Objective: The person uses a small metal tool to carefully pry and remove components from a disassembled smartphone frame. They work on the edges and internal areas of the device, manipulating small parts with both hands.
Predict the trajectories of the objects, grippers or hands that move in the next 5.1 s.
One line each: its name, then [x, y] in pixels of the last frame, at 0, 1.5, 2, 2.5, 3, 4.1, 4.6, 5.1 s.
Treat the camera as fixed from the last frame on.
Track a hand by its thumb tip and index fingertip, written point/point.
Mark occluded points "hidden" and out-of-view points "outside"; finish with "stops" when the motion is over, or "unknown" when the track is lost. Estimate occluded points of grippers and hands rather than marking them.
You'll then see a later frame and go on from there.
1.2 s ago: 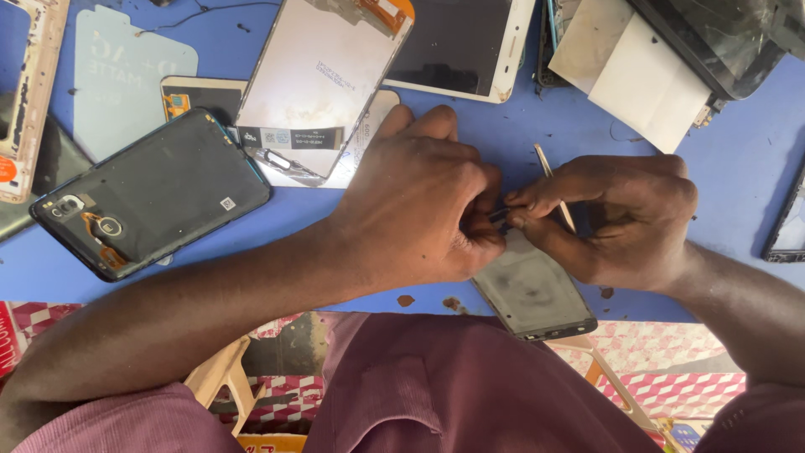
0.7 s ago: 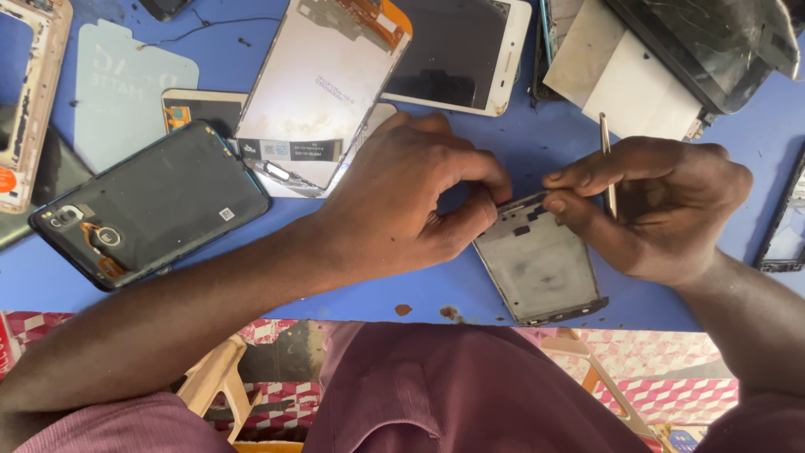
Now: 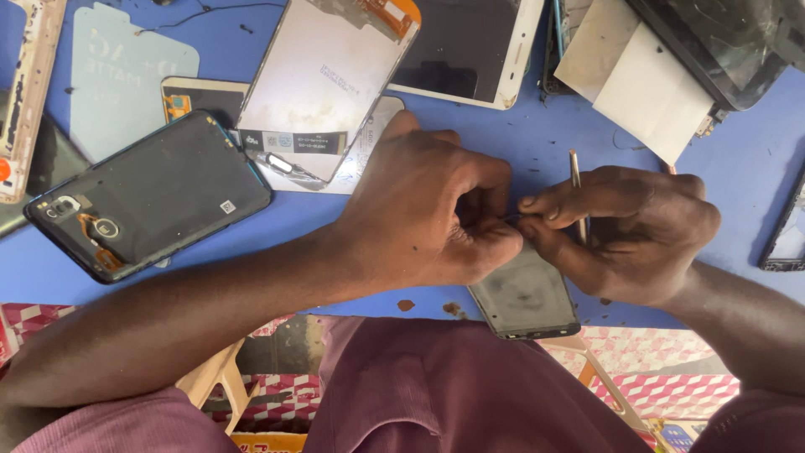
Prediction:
gray smartphone frame: [522, 282] [523, 280] [519, 276] [509, 285] [516, 277] [525, 273] [519, 265] [520, 259]
thin metal tool: [579, 199] [588, 195] [598, 189] [582, 198] [598, 188] [611, 178] [610, 169] [615, 159]
left hand: [508, 241]/[482, 235] [493, 236]/[477, 229] [508, 236]/[483, 234] [488, 236]/[469, 233] [493, 219]/[482, 228] [499, 229]/[498, 221] [497, 214]/[497, 199] [502, 185]/[502, 181]
right hand: [533, 220]/[560, 207] [538, 215]/[565, 202] [551, 218]/[583, 193] [535, 226]/[563, 209] [550, 226]/[586, 190] [560, 213]/[590, 182] [559, 200]/[591, 171] [566, 191]/[591, 166]

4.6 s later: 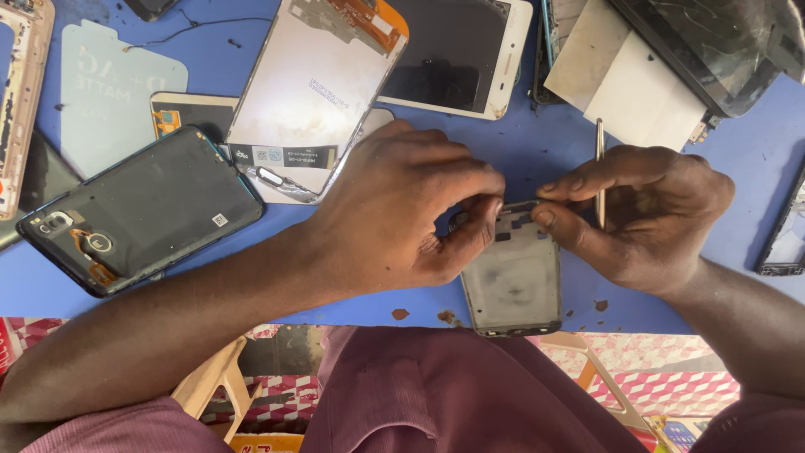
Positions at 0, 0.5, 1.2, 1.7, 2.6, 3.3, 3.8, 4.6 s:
gray smartphone frame: [511, 271] [512, 265] [523, 258] [524, 263] [532, 262] stops
thin metal tool: [600, 174] [605, 163] [587, 155] [572, 170] [575, 167] stops
left hand: [487, 221]/[488, 205] [491, 192]/[492, 187] [490, 212]/[481, 192] [507, 202]/[494, 189] [493, 202]/[487, 182] [517, 198]/[472, 194] [492, 203]/[488, 193] [495, 209]/[489, 191]
right hand: [551, 205]/[581, 176] [557, 196]/[582, 171] [548, 205]/[566, 159] [534, 212]/[551, 169] [533, 207]/[552, 165] [542, 207]/[561, 164] stops

